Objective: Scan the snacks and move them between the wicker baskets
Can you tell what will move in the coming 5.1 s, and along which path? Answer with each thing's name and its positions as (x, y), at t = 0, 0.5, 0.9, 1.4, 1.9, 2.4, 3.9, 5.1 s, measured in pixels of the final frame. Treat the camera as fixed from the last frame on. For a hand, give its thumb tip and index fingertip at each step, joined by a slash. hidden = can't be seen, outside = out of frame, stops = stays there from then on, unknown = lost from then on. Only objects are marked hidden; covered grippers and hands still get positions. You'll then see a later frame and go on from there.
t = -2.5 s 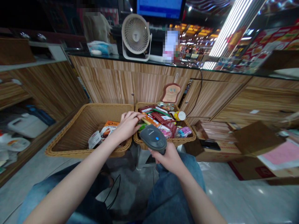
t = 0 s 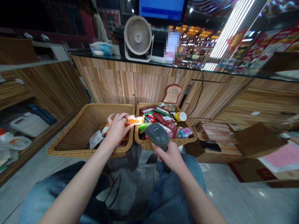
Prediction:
slim orange snack packet: (135, 121) (134, 121) (132, 118) (110, 129) (110, 129) (110, 129) hidden hidden
dark red snack pouch: (160, 118) (160, 118) (160, 118) (160, 118) (160, 115) (160, 113) (139, 114) (108, 127)
left hand: (132, 122)/(134, 118) (132, 122)/(134, 118) (130, 120)/(130, 116) (136, 117)/(133, 108) (161, 115)/(162, 110) (154, 123)/(155, 114) (134, 122)/(136, 107) (138, 117)/(135, 104)

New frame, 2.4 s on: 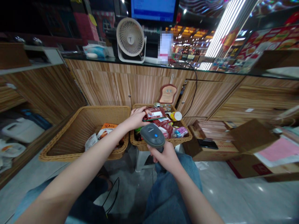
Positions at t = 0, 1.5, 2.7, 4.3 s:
dark red snack pouch: (155, 114) (133, 115) (102, 131) (102, 131)
dark red pouch with green edge: (143, 112) (143, 112) (143, 112) (136, 121)
left hand: (149, 124)/(150, 115) (129, 124)/(131, 108) (133, 119)/(130, 105) (135, 130)/(131, 114)

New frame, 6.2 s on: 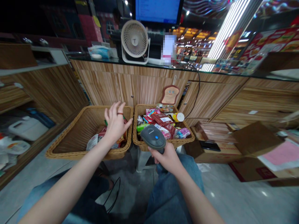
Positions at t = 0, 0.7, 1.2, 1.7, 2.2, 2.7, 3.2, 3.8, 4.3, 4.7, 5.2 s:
gray barcode scanner: hidden (155, 138) (154, 138) (152, 139) (150, 140) (150, 140) (156, 140) (175, 135) (154, 138) stops
small dark red snack pouch: (163, 119) (165, 120) (140, 112) (131, 116) (130, 116) (120, 115) (120, 119) (120, 126) stops
pink snack packet: (166, 134) (166, 134) (166, 134) (166, 134) (166, 134) (166, 134) (161, 134) (156, 134) (135, 117) stops
left hand: (131, 118)/(125, 104) (167, 127)/(161, 110) (139, 122)/(140, 102) (125, 125)/(130, 107) (127, 125)/(129, 107) (123, 122)/(116, 105) (137, 126)/(136, 115) (153, 138)/(157, 129) (130, 123)/(131, 115) stops

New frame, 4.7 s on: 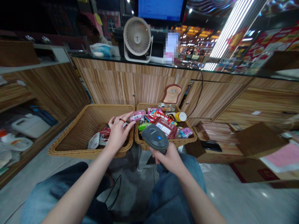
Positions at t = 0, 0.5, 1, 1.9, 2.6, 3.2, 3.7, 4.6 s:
gray barcode scanner: (155, 138) (156, 137) (156, 137) (181, 133) (178, 133) (158, 136) stops
large dark red snack pouch: (166, 128) (166, 128) (166, 128) (162, 126) (159, 123) (142, 112) (141, 112) hidden
left hand: (132, 120)/(133, 113) (132, 120)/(133, 114) (130, 120)/(130, 113) (153, 131)/(162, 114) (153, 131)/(161, 113) (139, 122)/(136, 103) (139, 122)/(135, 103) (136, 118)/(132, 102)
right hand: (150, 149)/(153, 153) (151, 148)/(154, 153) (150, 147)/(155, 154) (169, 137)/(167, 142) (167, 138)/(165, 142) (151, 147)/(156, 152) stops

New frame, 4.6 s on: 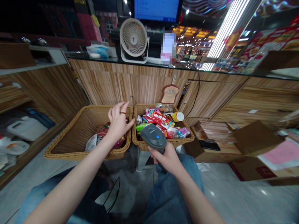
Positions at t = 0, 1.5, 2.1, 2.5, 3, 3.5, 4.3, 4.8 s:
gray barcode scanner: (153, 137) (156, 136) stops
bright red snack packet: (158, 118) (138, 115) (136, 115) (126, 117) (117, 140) stops
yellow and blue cartoon candy pack: (164, 108) (164, 108) (164, 108) (164, 108) (164, 108) (164, 108) (134, 117) (134, 117)
left hand: (133, 119)/(129, 103) (126, 110)/(124, 111) (123, 113)/(123, 111) (112, 110)/(108, 111) (141, 108)/(137, 103) (163, 104)/(159, 104) (126, 123)/(129, 119) (125, 127)/(129, 123)
right hand: (147, 148)/(152, 153) (150, 147)/(154, 152) (150, 145)/(155, 153) (150, 145)/(154, 151) (151, 146)/(155, 150) (153, 145)/(156, 150) (149, 146)/(155, 152) (150, 144)/(155, 151)

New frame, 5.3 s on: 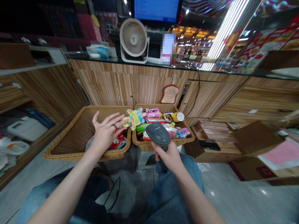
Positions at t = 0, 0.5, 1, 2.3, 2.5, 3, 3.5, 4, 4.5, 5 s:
yellow and blue cartoon candy pack: (134, 118) (114, 120) stops
yellow snack tube with white cap: (176, 116) (176, 116) (176, 116) (139, 112) (135, 116) (135, 116) (125, 111) (115, 118) (103, 125) (103, 125)
left hand: (125, 127)/(129, 122) (120, 121)/(117, 112) (152, 119)/(157, 105) (135, 119)/(130, 108) (132, 123)/(129, 112) (129, 122)/(128, 113) (122, 117)/(117, 106) (121, 122)/(115, 109) (146, 115)/(151, 111) (150, 114)/(151, 109)
right hand: (150, 144)/(155, 151) (150, 144)/(154, 150) (153, 145)/(157, 151) (154, 145)/(157, 152) (151, 146)/(155, 152) (148, 149)/(152, 153) (149, 148)/(153, 153) (149, 148)/(153, 153) (152, 147)/(156, 153) (152, 148)/(155, 152)

